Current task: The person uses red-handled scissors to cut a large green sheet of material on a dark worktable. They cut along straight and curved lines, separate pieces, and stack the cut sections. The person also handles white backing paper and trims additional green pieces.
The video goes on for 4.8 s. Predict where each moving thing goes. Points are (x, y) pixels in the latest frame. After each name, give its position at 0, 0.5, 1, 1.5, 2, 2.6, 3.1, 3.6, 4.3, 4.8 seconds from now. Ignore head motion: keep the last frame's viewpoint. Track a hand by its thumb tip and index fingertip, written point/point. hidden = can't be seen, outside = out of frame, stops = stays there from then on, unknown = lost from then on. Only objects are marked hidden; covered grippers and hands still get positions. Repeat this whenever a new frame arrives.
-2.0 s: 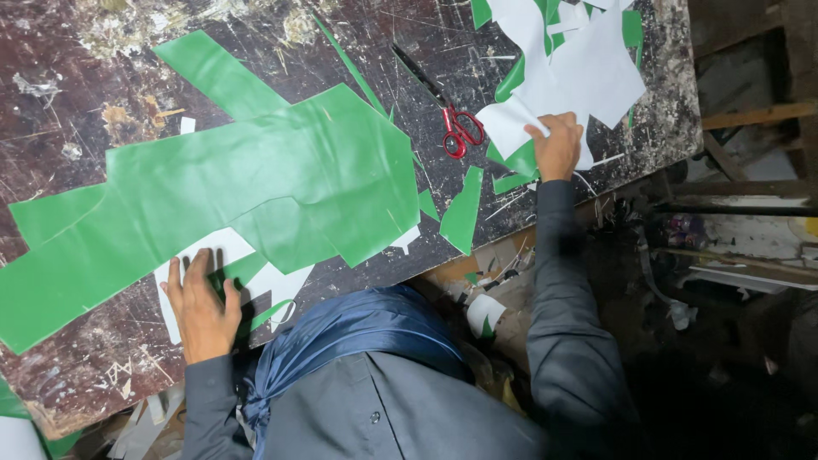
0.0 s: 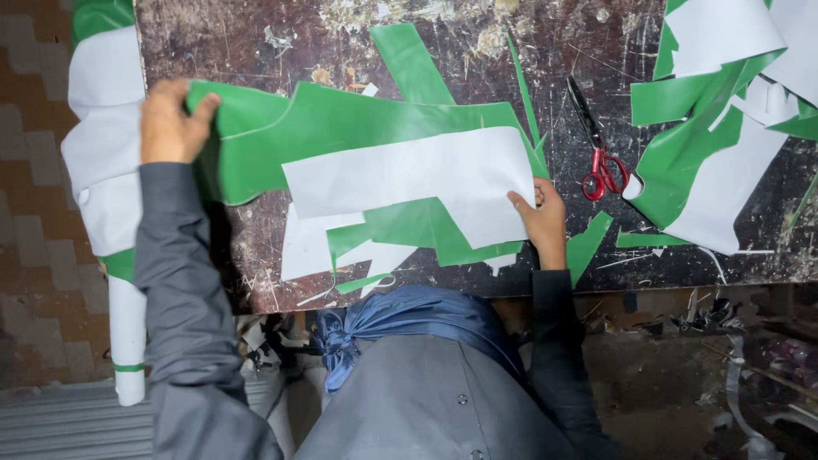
L-shaped white-backed vinyl piece: (435, 172) (514, 174) (682, 196) (683, 248) (359, 176) (352, 216) (337, 225) (337, 237) (341, 230) (412, 219)
L-shaped green vinyl piece: (249, 112) (285, 90) (340, 57) (337, 239) (235, 269) (235, 269) (235, 269) (235, 269) (310, 266) (360, 225)
right hand: (510, 195)/(521, 182) (593, 190)/(607, 169) (754, 226)/(777, 202) (744, 238)/(737, 204) (450, 256)/(480, 169) (425, 254)/(441, 232) (416, 262)/(418, 226) (408, 237)/(421, 212) (382, 207)/(389, 196) (482, 215)/(450, 196)

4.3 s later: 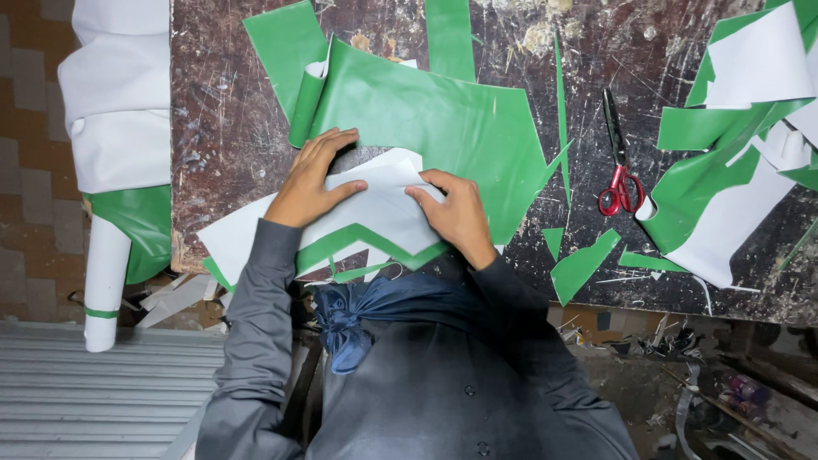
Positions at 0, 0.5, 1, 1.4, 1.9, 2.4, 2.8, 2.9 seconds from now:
L-shaped white-backed vinyl piece: (364, 207) (454, 210) (537, 218) (467, 164) (456, 188) (466, 179) stops
L-shaped green vinyl piece: (348, 239) (461, 201) (462, 261) (447, 200) (463, 149) (477, 146) stops
left hand: (363, 189)/(356, 142) (401, 212)/(411, 190) (352, 188)/(338, 153) (369, 142)/(364, 131) (342, 160)/(328, 147) stops
right hand: (409, 190)/(417, 179) (556, 214)/(531, 188) (708, 240)/(727, 227) (558, 171)/(567, 166) (550, 178)/(558, 174) (549, 173)/(568, 169) (541, 172)/(564, 172) (543, 174)/(565, 174)

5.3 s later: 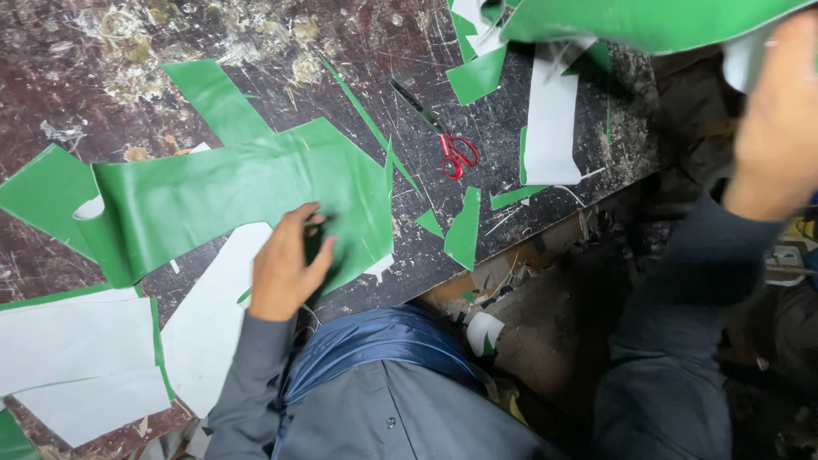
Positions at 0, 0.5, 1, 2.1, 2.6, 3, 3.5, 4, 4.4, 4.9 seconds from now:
large green vinyl panel with a long arm: (262, 185) (262, 185) (262, 185) (262, 185) (233, 187) (179, 211) (182, 233) (139, 231) stops
large white-backed green vinyl panel: hidden (554, 108) (314, 135) (256, 217) (443, 139) (335, 154) (228, 169) (244, 158) (211, 127) (246, 183)
left hand: (330, 243)/(312, 208) (417, 216)/(396, 183) (145, 251)/(124, 194) (62, 245)/(34, 236) (15, 193)/outside outside (56, 309)/(28, 303) (63, 209)/(4, 201) outside outside

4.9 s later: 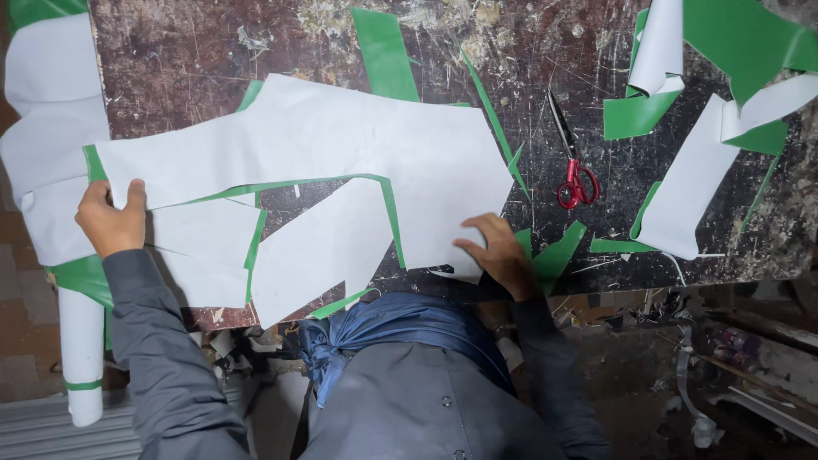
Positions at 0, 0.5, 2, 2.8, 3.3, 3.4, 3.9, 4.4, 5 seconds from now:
large green vinyl panel with a long arm: (381, 185) (381, 185) (378, 224) (380, 205) (393, 221) (390, 218) (419, 134) (391, 216) (362, 219)
large white-backed green vinyl panel: (371, 138) (368, 143) (353, 139) (412, 152) (417, 147) (416, 146) (401, 144) (389, 145) (404, 162)
left hand: (139, 181)/(120, 187) (126, 198)/(103, 195) (108, 168)/(53, 153) (451, 215)/(448, 185) (343, 133)/(307, 107) (368, 147)/(339, 111) (451, 172)/(436, 163) (200, 169)/(195, 156) (347, 150)/(341, 126)
right hand: (459, 241)/(469, 223) (476, 199)/(494, 187) (483, 174)/(498, 169) (493, 183)/(493, 167) (484, 186)/(499, 170) (483, 194)/(499, 173) (450, 204)/(454, 170) (482, 223)/(491, 208) (481, 222)/(487, 207)

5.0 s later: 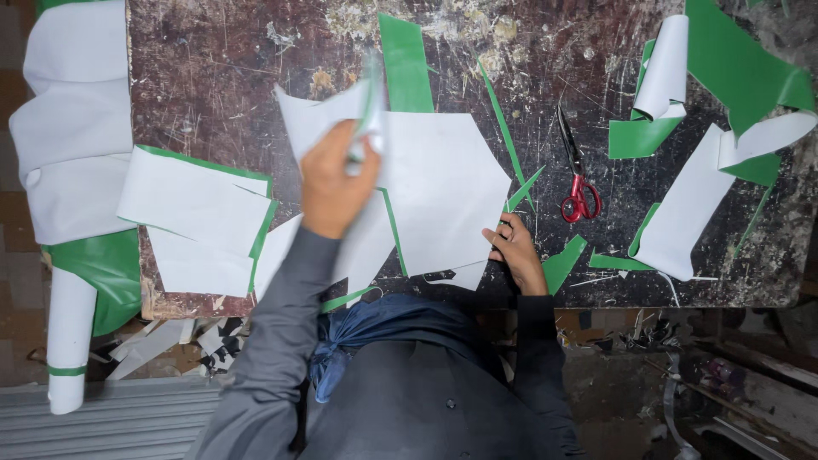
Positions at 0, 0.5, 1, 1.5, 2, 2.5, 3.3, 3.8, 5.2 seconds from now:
large green vinyl panel with a long arm: (387, 204) (394, 227) (459, 99) (461, 101) (483, 120) (565, 87) (196, 156) stops
large white-backed green vinyl panel: (415, 166) (434, 168) (424, 140) (433, 141) (436, 162) (525, 138) (211, 197) stops
wide white-backed green offcut: (358, 249) (358, 249) (358, 249) (358, 249) (358, 249) (358, 249) (358, 249) (378, 246) (527, 180)
short green vinyl strip: (406, 64) (406, 64) (406, 64) (406, 64) (406, 64) (406, 64) (406, 64) (406, 64) (430, 114)
small triangular green scrap: hidden hidden (358, 68) (358, 68) (347, 35) (337, 53) stops
left hand: (367, 146)/(363, 123) (401, 198)/(401, 177) (374, 181)/(338, 148) (375, 115)/(392, 91) (361, 70)/(365, 57) (341, 203)/(338, 195) (242, 211)/(224, 181) (236, 217)/(216, 186) (408, 162)/(403, 147)
right hand: (485, 231)/(491, 218) (485, 229)/(505, 208) (500, 155)/(503, 147) (456, 169)/(454, 168) (471, 184)/(478, 173) (511, 169)/(534, 136) (318, 223)/(316, 192) (386, 213)/(402, 190) (557, 269)/(577, 259)

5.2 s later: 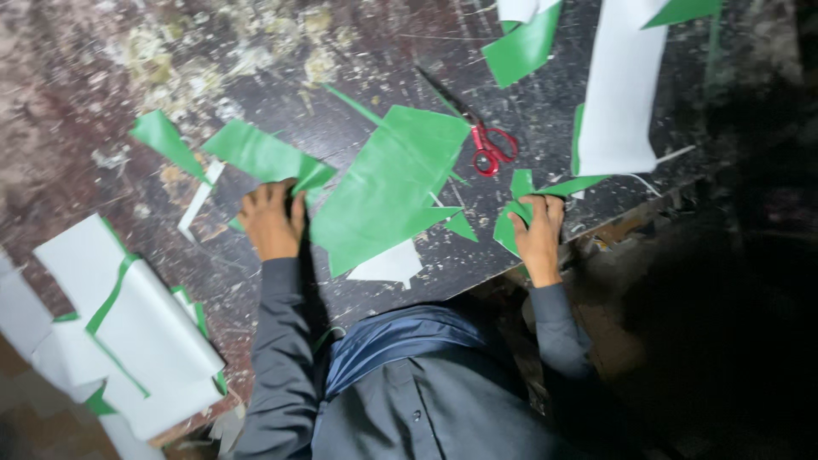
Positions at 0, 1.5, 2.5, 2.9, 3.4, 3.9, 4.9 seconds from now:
short green vinyl strip: (268, 156) (298, 227) (345, 262) (243, 247) (120, 268) stops
short white-backed green strip: (519, 51) (319, 149) (296, 206) (264, 238) (166, 325) (132, 301) (136, 316)
curled white-backed vinyl piece: (521, 10) (521, 10) (521, 10) (521, 10) (521, 10) (521, 10) outside
left hand: (301, 195)/(290, 183) (333, 418)/(346, 404) (177, 313)/(187, 298) (292, 255)/(277, 234) (173, 322)/(149, 300) (183, 321)/(138, 315) (315, 268)/(304, 245)
right hand: (511, 215)/(525, 196) (385, 160)/(376, 140) (310, 207)/(318, 189) (295, 244)/(291, 223) (294, 285)/(294, 274) (421, 184)/(428, 173) outside

